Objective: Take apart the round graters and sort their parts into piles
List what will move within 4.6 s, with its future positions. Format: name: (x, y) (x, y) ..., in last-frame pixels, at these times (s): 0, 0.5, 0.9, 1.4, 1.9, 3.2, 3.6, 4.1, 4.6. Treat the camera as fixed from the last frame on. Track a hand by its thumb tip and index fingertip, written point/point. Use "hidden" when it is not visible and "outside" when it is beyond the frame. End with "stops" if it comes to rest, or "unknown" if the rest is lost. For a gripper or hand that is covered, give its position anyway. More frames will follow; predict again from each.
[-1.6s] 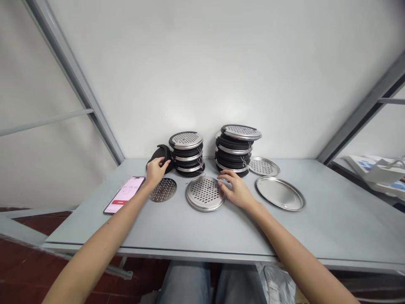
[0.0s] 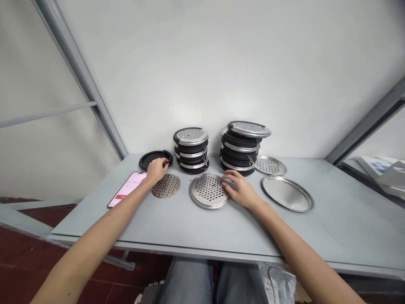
left hand: (167, 164)/(169, 162) (160, 156)/(147, 151) (171, 165)/(155, 154) (171, 162)/(157, 156) (171, 158)/(158, 158) (158, 170)/(158, 164) (158, 170)/(159, 163) (158, 168)/(154, 166) (169, 161)/(153, 153)

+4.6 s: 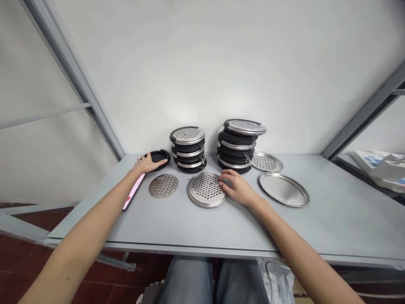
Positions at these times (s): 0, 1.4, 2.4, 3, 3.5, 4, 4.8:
perforated steel grater lid: (208, 188) (208, 181) (225, 159) (319, 143) (272, 157) (269, 159) (266, 161)
left hand: (167, 161)/(150, 153) (198, 193)/(204, 179) (200, 198)/(201, 178) (199, 202)/(203, 185) (201, 203)/(205, 189) (200, 200)/(205, 189) (202, 209)/(205, 193)
right hand: (221, 183)/(218, 181) (216, 193)/(214, 173) (243, 163)/(241, 159) (305, 165)/(313, 166) (278, 163)/(283, 162) (276, 165)/(278, 167) (223, 185)/(217, 183)

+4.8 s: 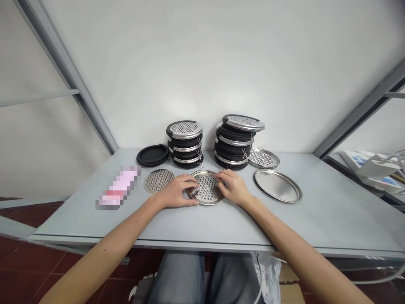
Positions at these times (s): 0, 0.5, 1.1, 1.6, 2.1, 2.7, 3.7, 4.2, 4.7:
steel tray with perforated insert: (206, 187) (207, 189) (207, 196) (208, 196) (208, 194) (205, 183) (208, 188) (216, 199) (217, 199)
left hand: (199, 205)/(202, 189) (195, 207)/(203, 187) (193, 204)/(203, 185) (192, 188)/(190, 163) (194, 208)/(199, 183) (195, 191)/(193, 179) (194, 189)/(198, 179) (198, 195)/(199, 184) (203, 207)/(209, 191)
right hand: (220, 181)/(214, 179) (214, 180)/(210, 179) (222, 173)/(217, 172) (230, 167)/(226, 165) (232, 168)/(227, 166) (225, 176)/(223, 177) (224, 167)/(227, 160) (220, 174)/(217, 174) (217, 176)/(214, 177)

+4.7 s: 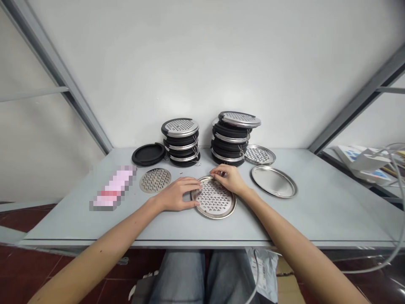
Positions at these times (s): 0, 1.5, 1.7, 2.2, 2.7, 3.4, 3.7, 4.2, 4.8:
steel tray with perforated insert: (213, 197) (202, 189) (202, 189) (202, 189) (204, 191) stops
left hand: (199, 206)/(205, 189) (194, 189)/(194, 180) (193, 196)/(195, 179) (194, 209)/(196, 175) (196, 206)/(198, 176) stops

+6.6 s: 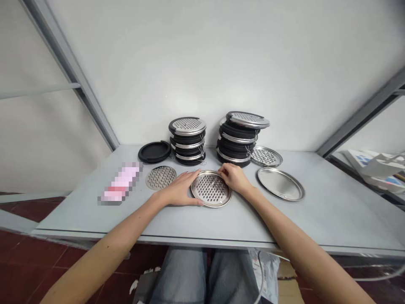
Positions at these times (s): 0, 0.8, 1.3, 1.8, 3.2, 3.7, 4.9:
left hand: (203, 207)/(201, 170) (201, 197)/(202, 177) (202, 202)/(204, 172) (206, 204)/(206, 173) (209, 204)/(208, 174) (207, 203)/(205, 176) (206, 206)/(207, 176)
right hand: (221, 173)/(220, 175) (233, 169)/(233, 170) (216, 179)/(215, 180) (218, 177)/(215, 179) (220, 176)/(218, 179) (220, 176)/(218, 177) (219, 178)/(218, 181)

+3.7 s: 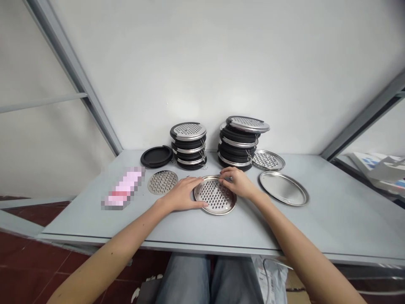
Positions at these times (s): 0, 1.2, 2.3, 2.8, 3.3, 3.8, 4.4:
steel tray with perforated insert: (215, 195) (217, 198) (219, 197) (219, 196) (218, 197) (213, 195) (204, 199)
left hand: (208, 207)/(207, 179) (207, 210)/(209, 179) (209, 206)/(206, 175) (208, 204)/(209, 177) (206, 203)/(209, 178) (203, 192)/(205, 180) (193, 185)/(202, 172)
right hand: (222, 180)/(219, 181) (221, 181)/(219, 185) (222, 180)/(221, 183) (223, 179)/(222, 183) (223, 177)/(220, 179) (223, 180)/(220, 181) (219, 190)/(216, 188)

